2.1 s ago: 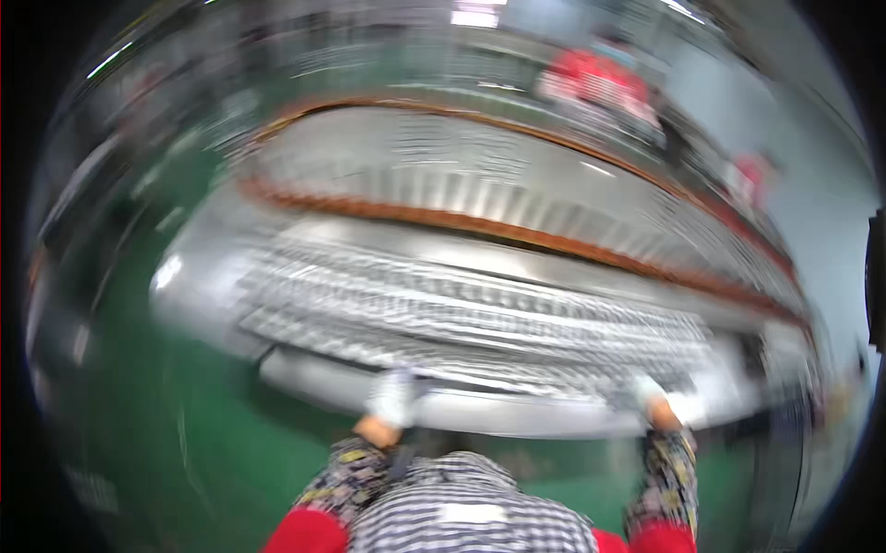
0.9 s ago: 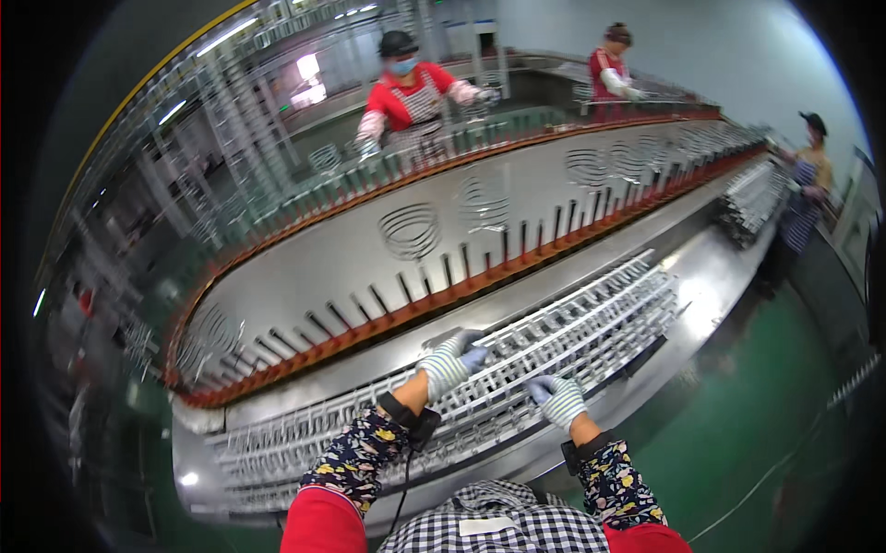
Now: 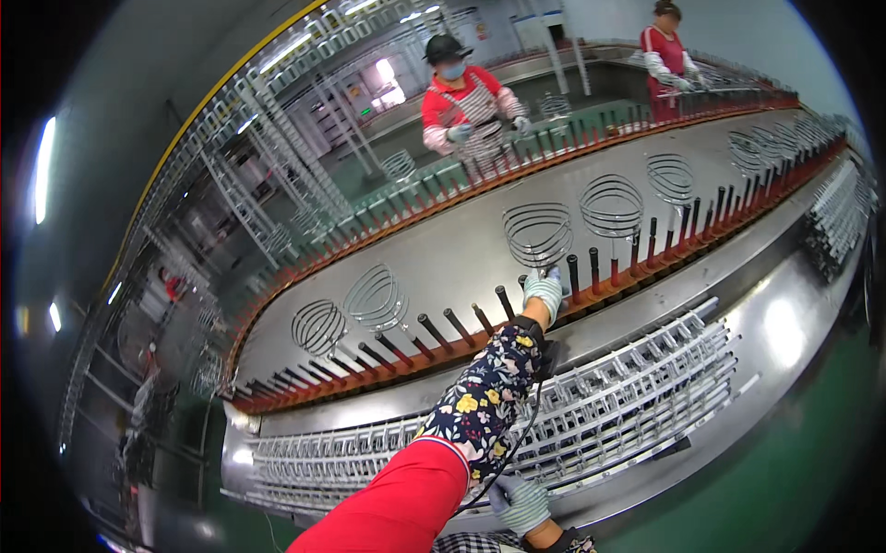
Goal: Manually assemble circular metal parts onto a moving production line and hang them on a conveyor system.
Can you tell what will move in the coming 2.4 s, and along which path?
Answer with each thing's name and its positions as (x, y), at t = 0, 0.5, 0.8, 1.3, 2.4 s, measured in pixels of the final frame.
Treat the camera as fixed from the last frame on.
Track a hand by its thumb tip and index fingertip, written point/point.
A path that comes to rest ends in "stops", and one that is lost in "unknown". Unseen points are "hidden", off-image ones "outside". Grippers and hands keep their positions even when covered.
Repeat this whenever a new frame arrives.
long white hanging rack: (512, 495) (473, 483) (454, 478) (473, 480) (495, 510)
round wire basket: (537, 235) (300, 381) (224, 473) (247, 466) hidden
round wire basket: (750, 152) (750, 152) (750, 152) (750, 152) (679, 171)
left hand: (555, 274)/(544, 265) (398, 392)/(393, 377) (293, 474)/(294, 472) (297, 485)/(298, 479) outside
right hand: (492, 489)/(492, 483) (570, 437)/(569, 433) (608, 411)/(611, 406) (614, 414)/(622, 402) (684, 216)/(688, 205)

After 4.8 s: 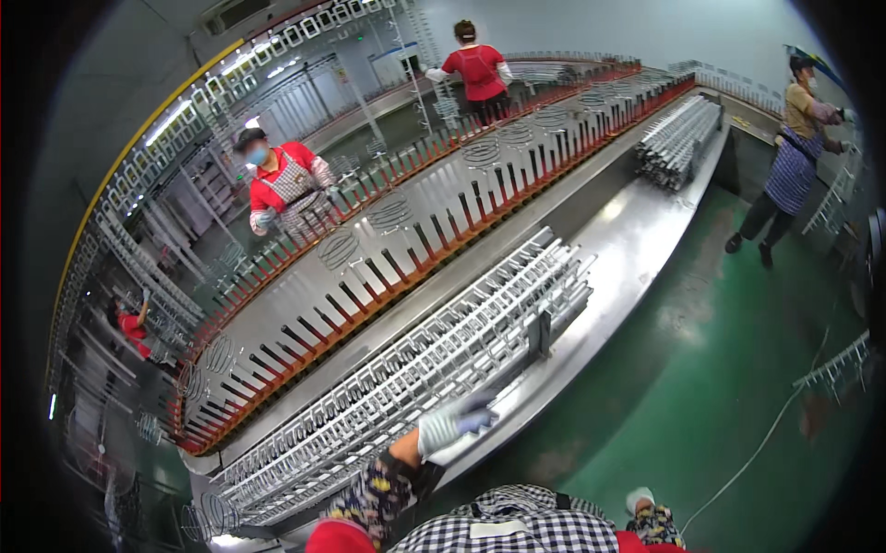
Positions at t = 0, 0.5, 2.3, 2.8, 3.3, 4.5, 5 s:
long white hanging rack: (422, 412) (422, 412) (451, 441) (480, 411) (450, 451) (477, 427) (477, 427)
round wire basket: (480, 153) (478, 160) (281, 490) (302, 448) stops
round wire basket: hidden (583, 94) (583, 94) (583, 94) (499, 146) (350, 409) (358, 413)
left hand: (483, 419)/(487, 400) (509, 201)/(483, 197) (327, 486)/(319, 484) (405, 326)/(377, 329) (508, 180)/(493, 181) (386, 452)/(380, 454) (398, 462)/(382, 473)
right hand: (624, 504)/(626, 503) (668, 429)/(673, 425) (543, 280)/(541, 275) (562, 262)/(564, 260) (565, 278)/(561, 270) (573, 268)/(567, 262) (567, 215)/(566, 216)

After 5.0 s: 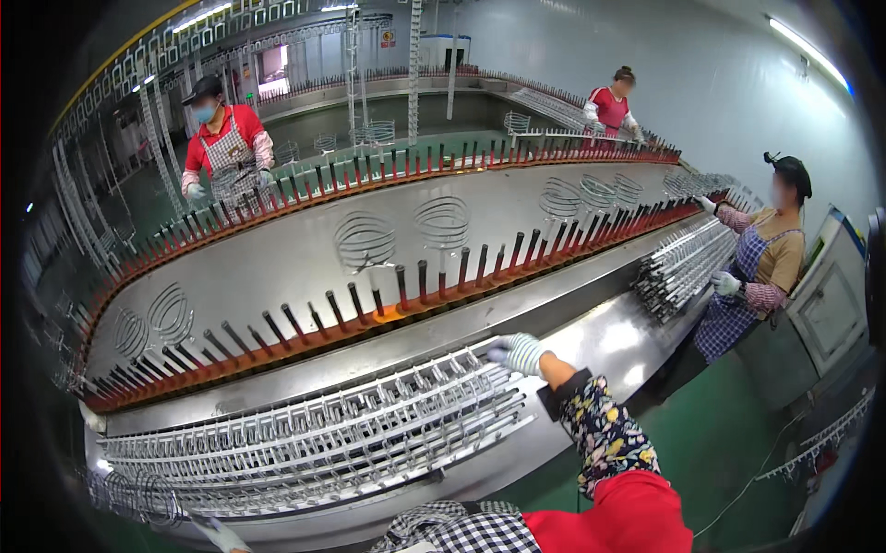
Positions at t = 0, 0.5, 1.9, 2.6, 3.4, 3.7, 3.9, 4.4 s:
long white hanging rack: (332, 487) (332, 487) (303, 479) (324, 499) (318, 539) (284, 514) (288, 510) (296, 480)
round wire basket: (559, 199) (563, 208) (213, 482) stops
round wire basket: hidden hidden (496, 243) (496, 243) (602, 182) (563, 242) (409, 426) (324, 461)
left hand: (212, 514)/(199, 514) outside (276, 529)/(258, 513) (253, 510)/(238, 500) (263, 542)/(251, 533) (246, 513)/(250, 510) (266, 499)/(261, 497) (267, 475)/(251, 466)
right hand: (495, 354)/(496, 350) (536, 239)/(530, 235) (307, 543)/(298, 521) (569, 332)/(563, 329) (590, 229)/(590, 228) (584, 253)/(577, 251) (429, 416)/(426, 413) (340, 472)/(346, 463)

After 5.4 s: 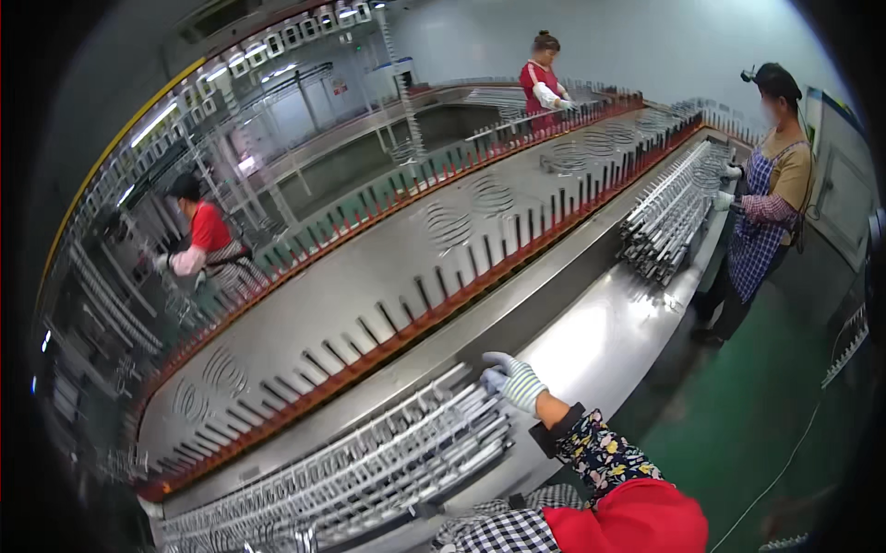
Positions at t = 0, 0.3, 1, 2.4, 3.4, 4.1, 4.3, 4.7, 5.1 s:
long white hanging rack: (339, 532) (336, 544) outside outside hidden hidden hidden hidden hidden
round wire basket: (563, 159) (563, 159) (551, 168) (257, 501) hidden hidden hidden hidden hidden
left hand: (280, 538)/(267, 537) outside outside outside/(198, 550) unknown
right hand: (488, 370)/(485, 356) (535, 302)/(536, 296) (536, 204)/(532, 199) (329, 509)/(343, 471) unknown

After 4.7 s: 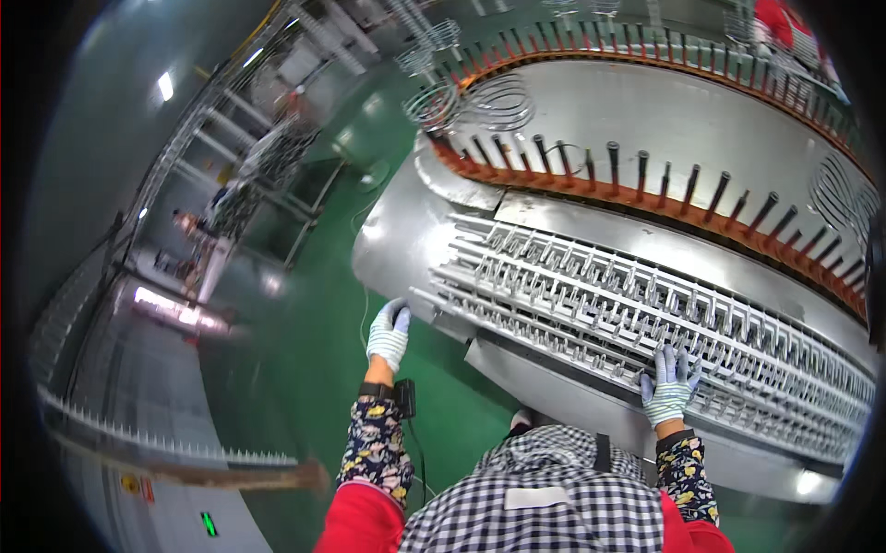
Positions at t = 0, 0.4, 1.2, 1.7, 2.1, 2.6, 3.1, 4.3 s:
long white hanging rack: (623, 362) (628, 357) (709, 352) (738, 393) (708, 422) (689, 404) (722, 421) (727, 400)
left hand: (406, 312)/(404, 300) (476, 291)/(483, 270) (441, 255)/(440, 245) (439, 289)/(443, 283) (422, 343)/(421, 331) (504, 351)/(499, 335) (504, 335)/(503, 325) (463, 336)/(454, 316)
right hand: (647, 378)/(660, 352) (631, 377)/(642, 368) (727, 345)/(713, 334) (745, 374)/(727, 373) (707, 410)/(703, 412) (760, 433)/(739, 430) (833, 374)/(823, 376) unknown

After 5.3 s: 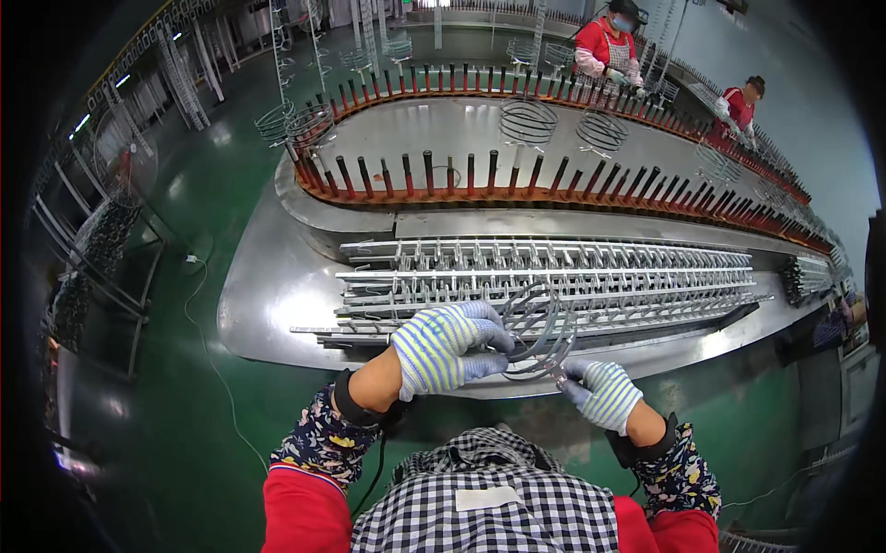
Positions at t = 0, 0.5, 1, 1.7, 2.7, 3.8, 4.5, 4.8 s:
long white hanging rack: (554, 328) (554, 328) (554, 328) (554, 328) (554, 328) (554, 328) (694, 332) (693, 357)
round wire basket: (533, 332) (579, 340) (641, 349) (692, 333) (735, 323) (685, 270) (664, 299) (723, 309)
round wire basket: hidden hidden hidden hidden hidden hidden (787, 195) (759, 194)
left hand: (502, 367)/(505, 345) (549, 372)/(553, 359) (631, 376)/(628, 357) (686, 348)/(680, 321) (725, 338)/(725, 322) (694, 428)/(681, 423) (657, 327)/(643, 325) (691, 326)/(679, 323)
right hand: (564, 382)/(566, 380) (598, 387)/(597, 384) (646, 389)/(640, 386) (690, 371)/(687, 368) (726, 358)/(724, 354) (673, 315)/(669, 308) (757, 236)/(751, 235) (750, 215)/(748, 211)

